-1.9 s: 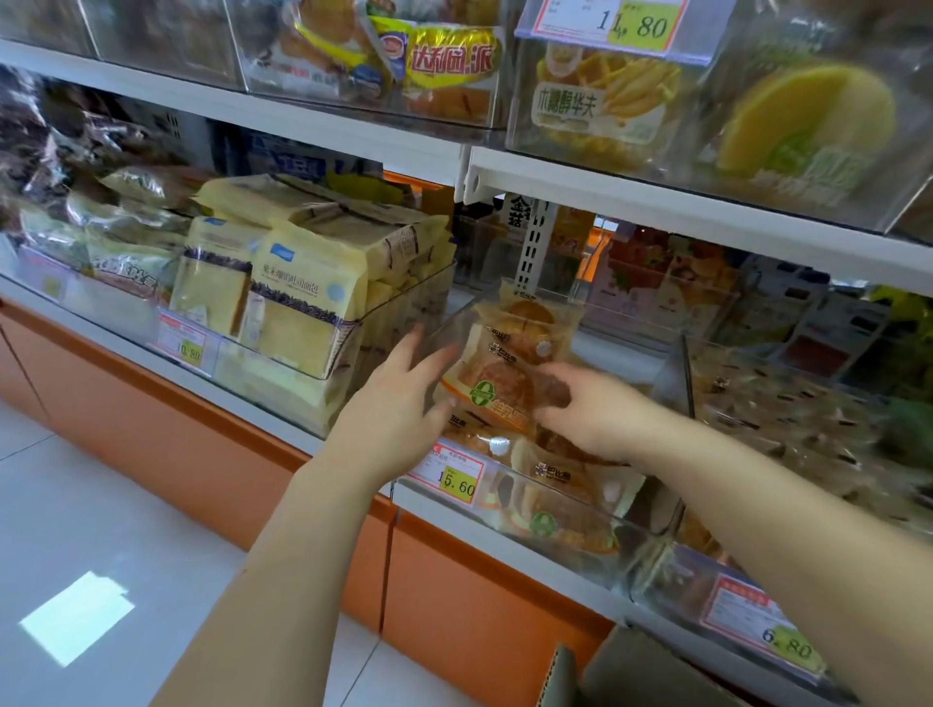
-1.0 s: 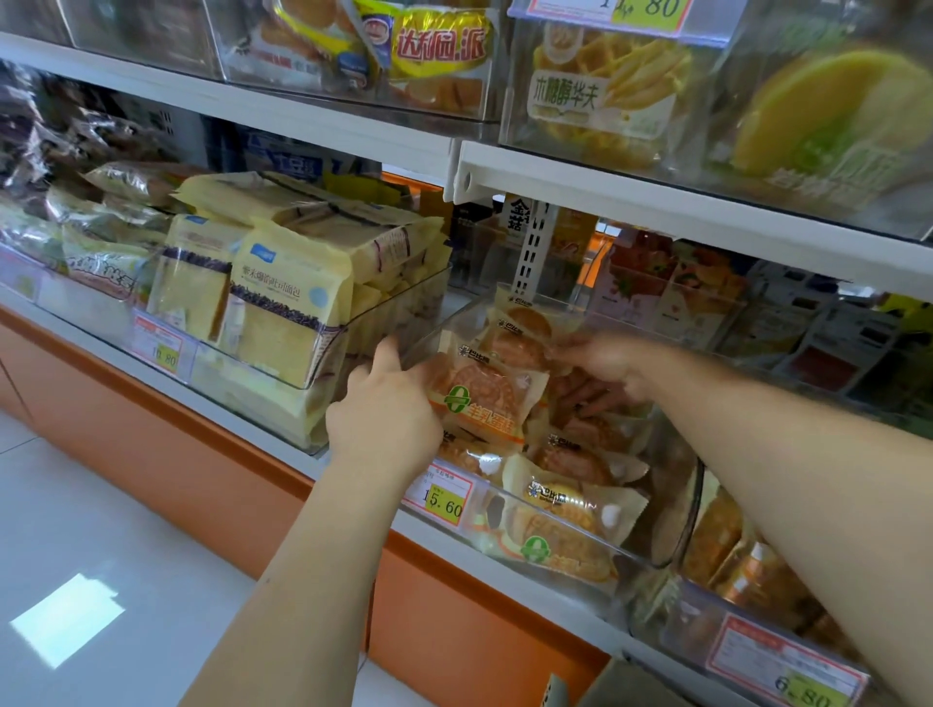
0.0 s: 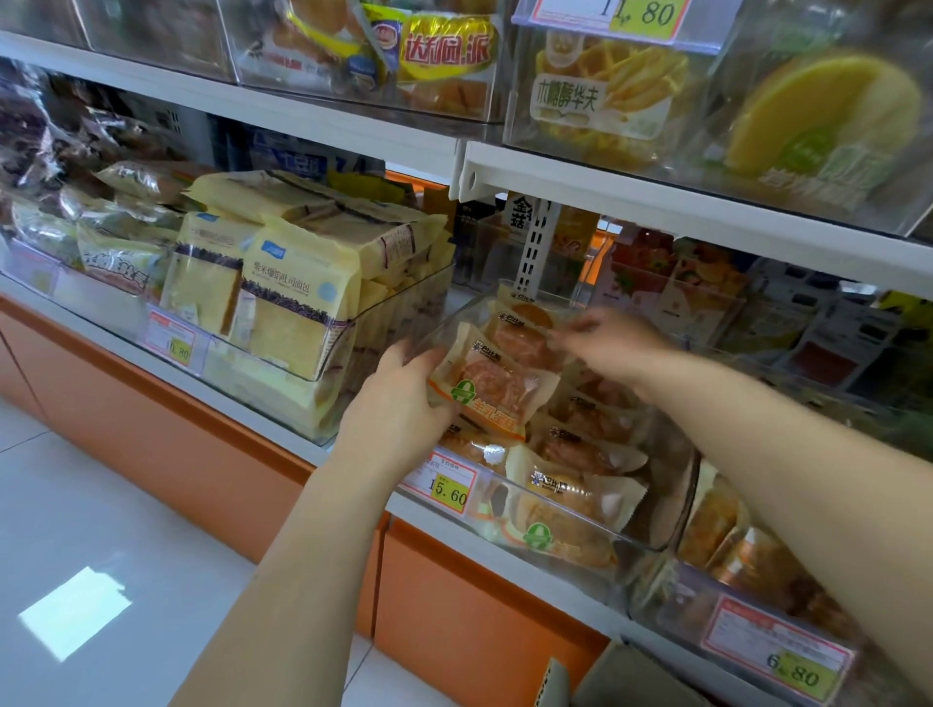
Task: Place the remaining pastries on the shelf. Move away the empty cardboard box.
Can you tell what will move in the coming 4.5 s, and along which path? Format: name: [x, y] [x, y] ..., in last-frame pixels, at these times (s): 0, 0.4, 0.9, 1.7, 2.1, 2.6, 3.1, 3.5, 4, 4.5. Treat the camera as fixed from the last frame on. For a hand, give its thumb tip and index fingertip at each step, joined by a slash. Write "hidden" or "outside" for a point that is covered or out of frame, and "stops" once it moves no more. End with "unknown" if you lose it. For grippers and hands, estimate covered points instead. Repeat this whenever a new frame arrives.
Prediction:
wrapped brown pastry with green logo: [491, 383] [493, 384] [493, 385] [492, 385] [492, 386] [492, 384] [493, 384] [491, 391] [509, 405] [509, 405]
left hand: [452, 395]/[440, 337] [441, 388]/[439, 373] [441, 393]/[437, 360] [452, 392]/[441, 356] [452, 386]/[436, 351] [455, 388]/[440, 351] [451, 390]/[435, 346] [455, 409]/[438, 357] [528, 454]/[514, 370] outside
right hand: [546, 332]/[559, 325] [567, 331]/[570, 326] [561, 336]/[571, 311] [569, 513]/[556, 469] [615, 432]/[598, 429] [636, 376]/[595, 347] [589, 404]/[583, 360] [538, 442]/[534, 365] [747, 513]/[713, 408] outside

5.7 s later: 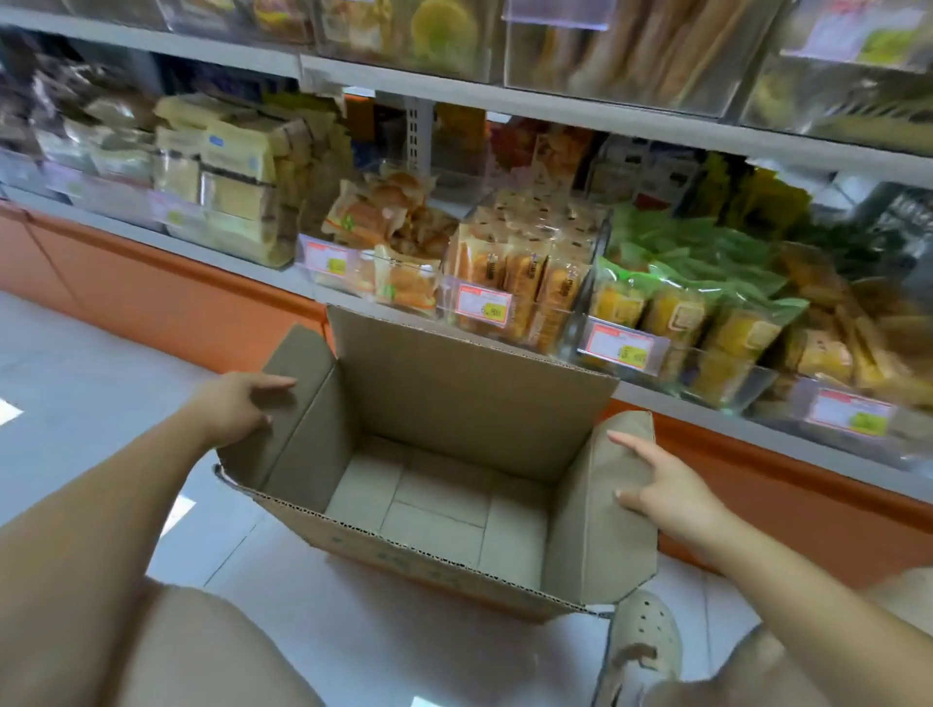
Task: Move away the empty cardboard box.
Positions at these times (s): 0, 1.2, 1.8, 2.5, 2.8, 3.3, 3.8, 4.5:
open brown cardboard box: [445, 469] [147, 465] outside outside outside outside outside outside
left hand: [254, 427]/[284, 386] outside outside outside outside outside outside outside
right hand: [615, 493]/[597, 429] [238, 301]/[199, 276] outside outside outside outside outside outside

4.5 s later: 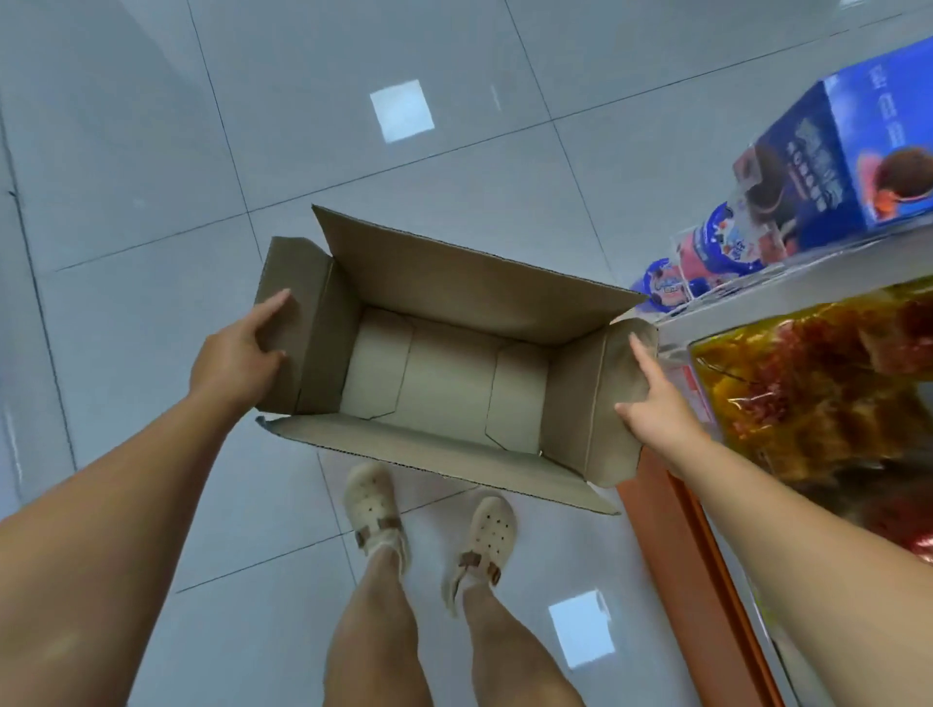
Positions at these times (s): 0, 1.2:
open brown cardboard box: [452, 369] [513, 206]
left hand: [278, 346]/[286, 285] [421, 140]/[434, 94]
right hand: [618, 403]/[630, 330] [591, 290]/[647, 259]

